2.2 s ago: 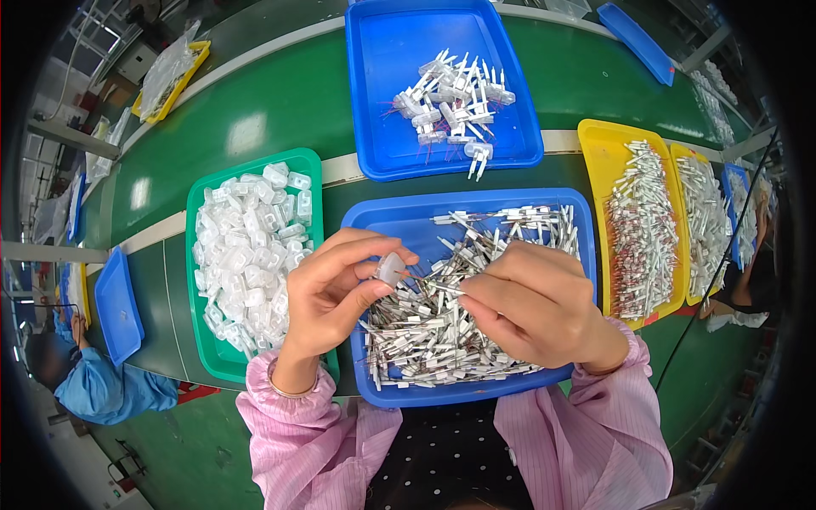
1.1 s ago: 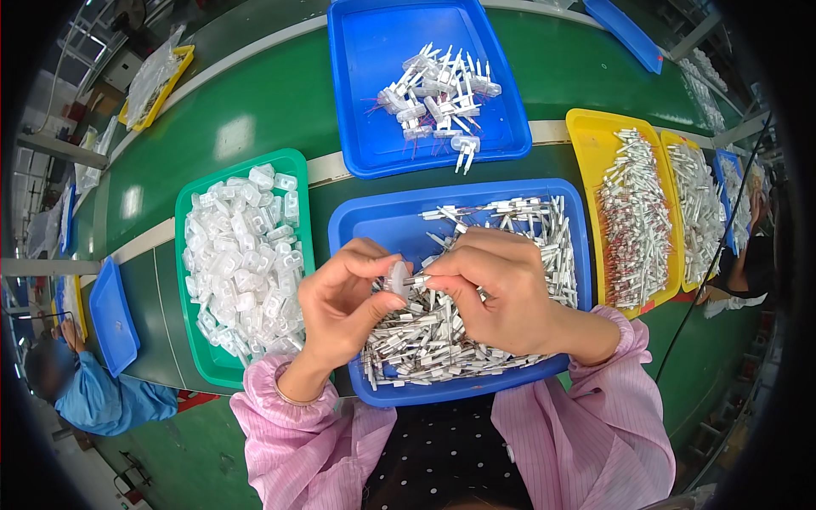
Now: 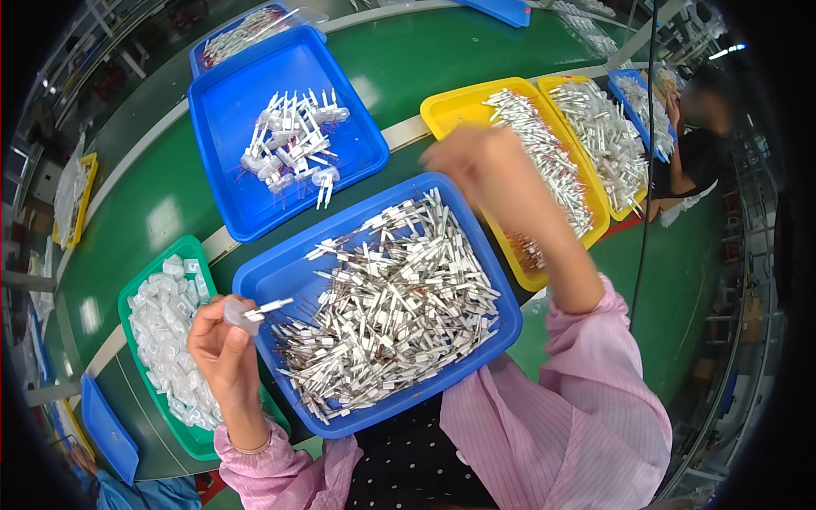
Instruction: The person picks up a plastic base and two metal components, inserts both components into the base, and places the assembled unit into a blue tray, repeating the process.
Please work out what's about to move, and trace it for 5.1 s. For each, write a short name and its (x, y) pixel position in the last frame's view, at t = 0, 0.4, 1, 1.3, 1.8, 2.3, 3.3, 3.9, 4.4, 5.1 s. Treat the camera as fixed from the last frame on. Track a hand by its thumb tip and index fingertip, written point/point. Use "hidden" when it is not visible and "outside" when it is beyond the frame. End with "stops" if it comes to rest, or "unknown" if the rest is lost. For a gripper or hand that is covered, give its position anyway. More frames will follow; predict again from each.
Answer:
translucent plastic base: (241, 316) (265, 307) (263, 302) (258, 310) (262, 313) (272, 318) (273, 217) hidden hidden hidden
white-tipped metal component with wire: (269, 309) (296, 299) (277, 293) (272, 297) (282, 297) (305, 307) (290, 181) hidden hidden hidden
white-tipped metal component with red wire: hidden hidden (368, 274) (330, 296) (325, 297) (318, 322) (298, 188) hidden hidden hidden
translucent plastic base: hidden hidden hidden hidden hidden hidden hidden (190, 274) (236, 284) (233, 286)
left hand: (242, 332)/(233, 302) (267, 319)/(257, 294) (253, 315)/(259, 277) (252, 325)/(254, 284) (258, 328)/(261, 289) (277, 335)/(264, 293) (217, 276)/(210, 267) (194, 270)/(184, 268) (232, 293)/(225, 257) (227, 295)/(218, 253)
right hand: (446, 167)/(435, 163) (497, 131)/(491, 131) (370, 284)/(358, 271) (332, 301)/(316, 292) (333, 302)/(313, 293) (314, 331)/(297, 318) (287, 207)/(302, 208) (343, 295)/(338, 297) (350, 298)/(346, 299) (344, 288)/(339, 284)

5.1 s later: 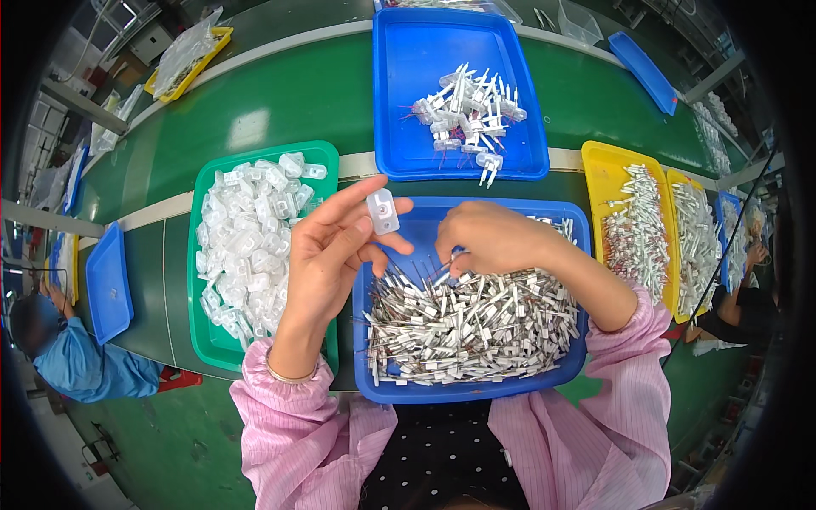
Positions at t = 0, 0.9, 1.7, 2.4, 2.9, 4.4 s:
translucent plastic base: (383, 212) (408, 247) (405, 250) (408, 254) (405, 255) (417, 263)
white-tipped metal component with wire: (451, 263) (483, 256) (466, 263) (475, 263) (460, 267) (446, 268)
left hand: (374, 218)/(380, 174) (395, 256)/(409, 214) (388, 259)/(408, 215) (389, 262)/(412, 219) (389, 262)/(409, 219) (407, 271)/(424, 233)
right hand: (462, 266)/(457, 259) (498, 260)/(502, 247) (499, 273)/(494, 261) (497, 268)/(499, 249) (504, 284)/(487, 264) (479, 299)/(470, 275)

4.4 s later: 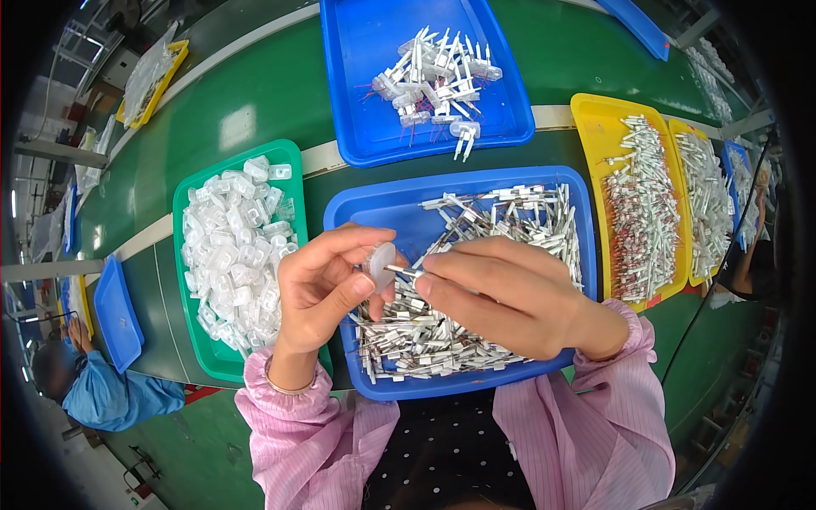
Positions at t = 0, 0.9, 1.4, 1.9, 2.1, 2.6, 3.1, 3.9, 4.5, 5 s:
translucent plastic base: (380, 266) (406, 271) (339, 235) (370, 223) (346, 215) (363, 238) (376, 250) (394, 256) (407, 81) hidden
white-tipped metal component with wire: (409, 272) (424, 271) (383, 231) (404, 220) (384, 203) (402, 232) (430, 248) (442, 240) (422, 50) hidden
white-tipped metal component with red wire: hidden hidden hidden (617, 130) (603, 128) (463, 257) (414, 276) (441, 263) (430, 57) hidden
left hand: (370, 277)/(384, 231) (409, 291)/(403, 266) (340, 254)/(339, 223) (366, 238)/(370, 209) (335, 226)/(346, 184) (354, 257)/(358, 190) (372, 271)/(372, 206) (400, 279)/(390, 239) (257, 238)/(263, 224) (270, 234)/(274, 226)
right hand: (454, 300)/(435, 279) (443, 270)/(443, 269) (614, 149)/(609, 140) (619, 133)/(619, 129) (603, 135)/(599, 125) (461, 261)/(463, 248) (447, 284)/(437, 275) (424, 264)/(423, 255) (421, 67)/(434, 67) (445, 256)/(432, 252)

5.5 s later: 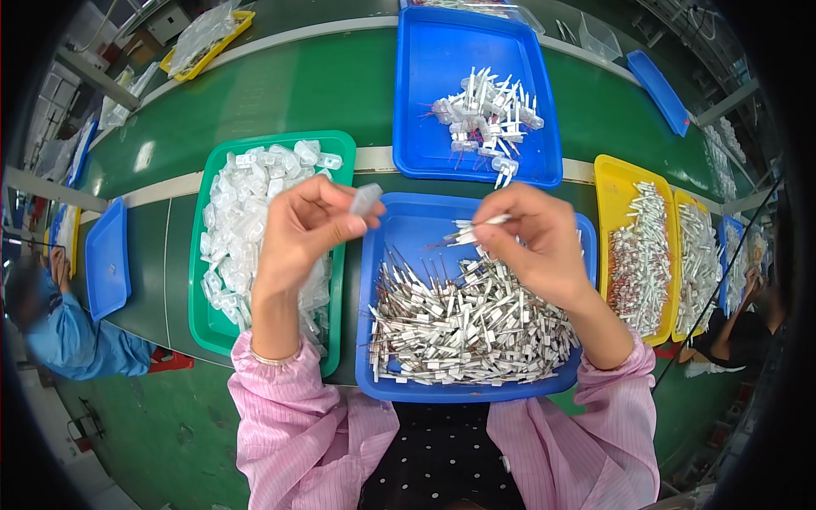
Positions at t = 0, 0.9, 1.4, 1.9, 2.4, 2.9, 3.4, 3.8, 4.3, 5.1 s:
translucent plastic base: (365, 200) (414, 252) (411, 253) (422, 260) (411, 248) stops
white-tipped metal component with wire: (477, 228) (500, 257) (475, 264) (464, 269) (464, 272) (460, 304) (465, 288) (467, 290) (458, 261) (437, 270)
left hand: (364, 220)/(359, 207) (396, 252)/(427, 223) (395, 264)/(423, 219) (420, 277)/(431, 227) (412, 264)/(420, 224) (403, 270)/(418, 227) unknown
right hand: (476, 240)/(475, 227) (510, 259)/(511, 243) (505, 278)/(506, 265) (498, 284)/(494, 269) (494, 294)/(493, 277) (476, 323)/(479, 316) (479, 311)/(481, 301) (479, 306)/(483, 300) (489, 287)/(485, 263) (476, 319)/(466, 270)

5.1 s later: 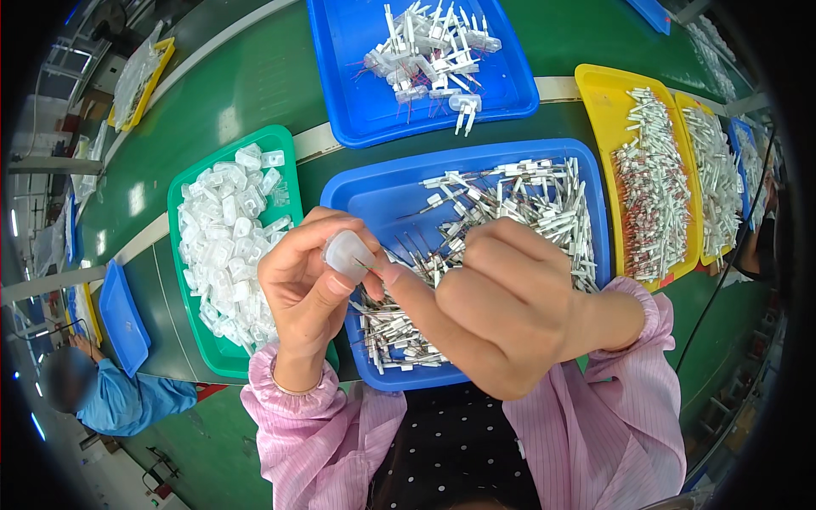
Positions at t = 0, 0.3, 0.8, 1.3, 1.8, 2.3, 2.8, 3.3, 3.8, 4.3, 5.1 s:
translucent plastic base: (348, 256) (350, 261) (348, 267) (349, 267) (347, 259) (362, 290) (308, 231) (404, 239) (388, 249) (410, 253) (411, 269)
white-tipped metal component with wire: (379, 272) (381, 275) (370, 277) (383, 272) (363, 282) (414, 285) (461, 221) (459, 223) (487, 242) (451, 244) (440, 274)
left hand: (345, 278)/(351, 221) (349, 283)/(350, 225) (358, 290)/(347, 231) (360, 296)/(348, 230) (343, 281)/(341, 213) (407, 294)/(410, 274) (334, 236)/(343, 202) (393, 248)/(411, 184) (382, 268)/(395, 203) (406, 273)/(409, 218) (414, 282)/(402, 242)
right hand: (448, 315)/(408, 269) (456, 315)/(409, 269) (439, 321)/(394, 276) (423, 288)/(410, 258) (436, 321)/(391, 294) (455, 290)/(420, 279) (494, 228)/(470, 207) (472, 226)/(461, 214) (492, 244)/(488, 230) (475, 245)/(467, 230) (476, 266)/(474, 250)

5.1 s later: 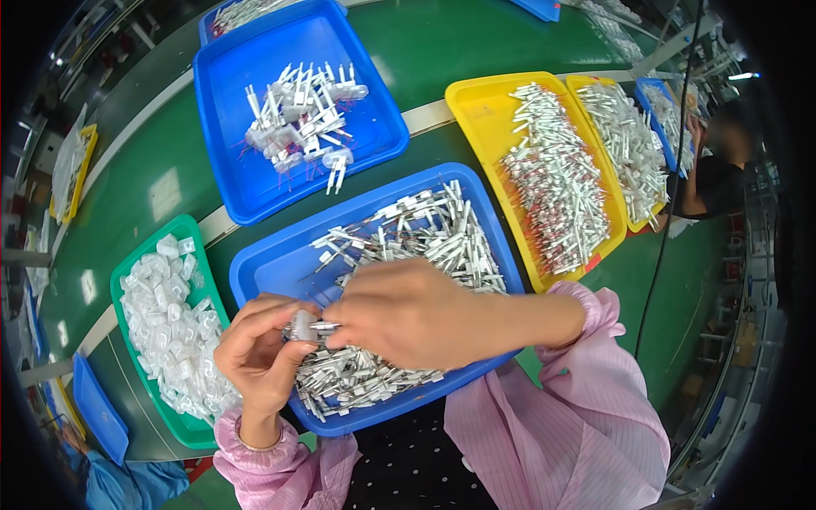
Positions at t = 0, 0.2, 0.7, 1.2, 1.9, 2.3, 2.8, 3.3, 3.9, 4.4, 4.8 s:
translucent plastic base: (302, 328) (253, 299) (270, 296) (264, 298) (268, 304) (265, 306) (262, 310) (263, 312) (275, 308) (262, 143) (279, 190)
white-tipped metal component with wire: (325, 328) (289, 286) (307, 287) (297, 283) (312, 285) (310, 287) (307, 296) (299, 301) (318, 284) (273, 109) (259, 200)
white-tipped metal component with red wire: hidden hidden (495, 114) (349, 284) (337, 297) (340, 309) (338, 304) (319, 315) (327, 302) (280, 115) (262, 209)
left hand: (309, 338)/(288, 307) (273, 317)/(251, 286) (274, 309)/(259, 272) (263, 320)/(265, 274) (271, 325)/(261, 281) (269, 326)/(260, 282) (267, 331)/(257, 287) (269, 333)/(259, 286) (287, 329)/(267, 295) (170, 294)/(168, 279) (173, 297)/(169, 281)
right hand: (356, 314)/(347, 302) (504, 125)/(499, 122) (497, 125)/(495, 121) (348, 298)/(334, 286) (354, 301)/(332, 289) (347, 318)/(324, 303) (326, 318)/(324, 306) (312, 322)/(301, 308) (306, 310)/(301, 301) (271, 128)/(288, 126) (312, 228)/(299, 225)

